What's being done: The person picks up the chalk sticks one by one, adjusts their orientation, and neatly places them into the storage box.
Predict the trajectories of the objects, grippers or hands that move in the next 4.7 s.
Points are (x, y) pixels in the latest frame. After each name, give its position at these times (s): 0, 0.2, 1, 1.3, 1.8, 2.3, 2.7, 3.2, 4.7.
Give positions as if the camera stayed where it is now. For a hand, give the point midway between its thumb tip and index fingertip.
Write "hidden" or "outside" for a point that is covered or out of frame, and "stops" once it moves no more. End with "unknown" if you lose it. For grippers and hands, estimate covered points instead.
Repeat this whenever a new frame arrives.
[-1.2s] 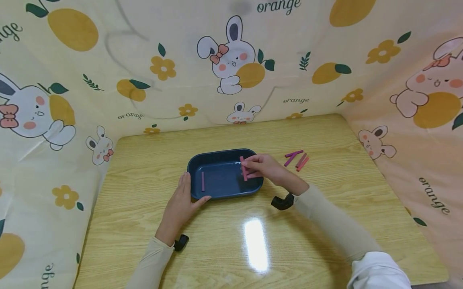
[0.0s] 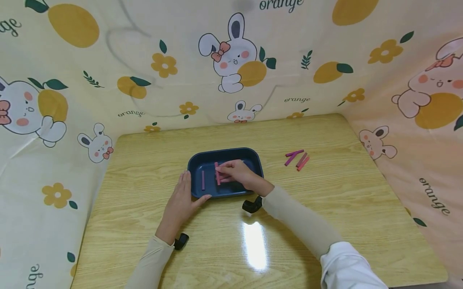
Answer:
pink chalk stick: (218, 173) (215, 174) (208, 176) (209, 178) stops
right hand: (221, 169) (219, 170) (211, 173) (212, 174) (212, 175) (212, 175) (212, 176) (212, 175) (230, 161)

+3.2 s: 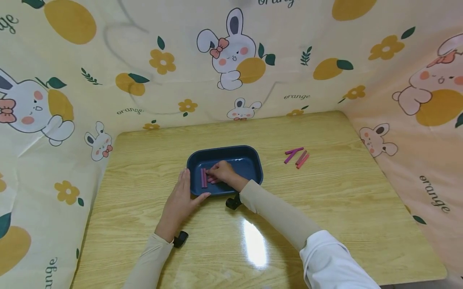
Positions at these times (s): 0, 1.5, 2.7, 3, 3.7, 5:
right hand: (211, 173) (229, 159) (286, 157) (300, 156) (300, 157) (288, 154)

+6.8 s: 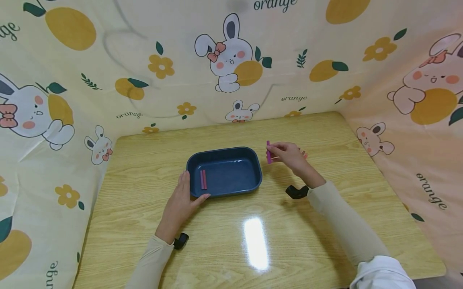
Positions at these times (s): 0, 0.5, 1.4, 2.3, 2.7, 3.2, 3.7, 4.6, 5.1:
purple-magenta chalk stick: (268, 152) (260, 155) (245, 166) (226, 171) (221, 173) (214, 174) (212, 175) (211, 177) (208, 178)
right hand: (272, 148) (264, 151) (247, 162) (229, 168) (223, 169) (217, 171) (215, 172) stops

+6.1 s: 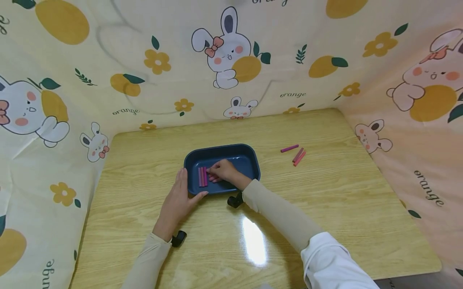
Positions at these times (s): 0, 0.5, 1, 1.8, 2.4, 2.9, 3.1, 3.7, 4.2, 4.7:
right hand: (212, 172) (211, 167) (208, 166) (230, 152) (268, 136) (288, 144) (290, 147) (291, 150) (288, 151) (286, 150)

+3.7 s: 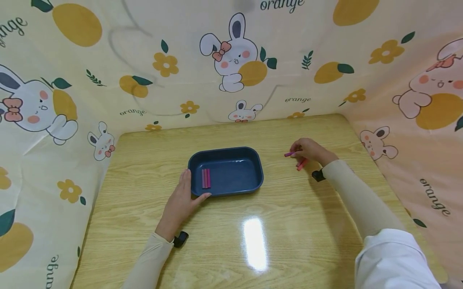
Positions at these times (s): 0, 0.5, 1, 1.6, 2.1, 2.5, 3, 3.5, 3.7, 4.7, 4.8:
magenta chalk stick: (292, 153) (290, 154) (288, 153) (279, 152) (275, 151) (272, 151) (263, 153) (252, 160) (248, 163) (228, 172) (226, 172)
right hand: (295, 154) (292, 155) (290, 154) (280, 152) (277, 148) (275, 148) (267, 150) (255, 156) (251, 159) (231, 169) (229, 169)

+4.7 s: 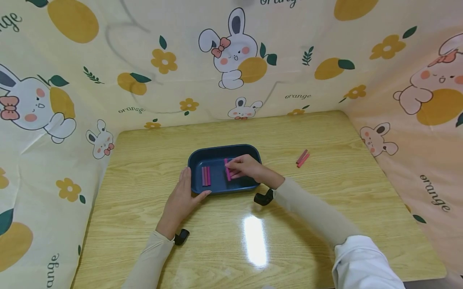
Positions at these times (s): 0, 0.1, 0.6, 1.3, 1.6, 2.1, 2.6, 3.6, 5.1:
magenta chalk stick: (228, 169) (226, 170) (219, 171) (214, 172) (213, 173) stops
right hand: (231, 167) (229, 167) (223, 168) (217, 170) (217, 171) (216, 173) (216, 173) (217, 172) (259, 151)

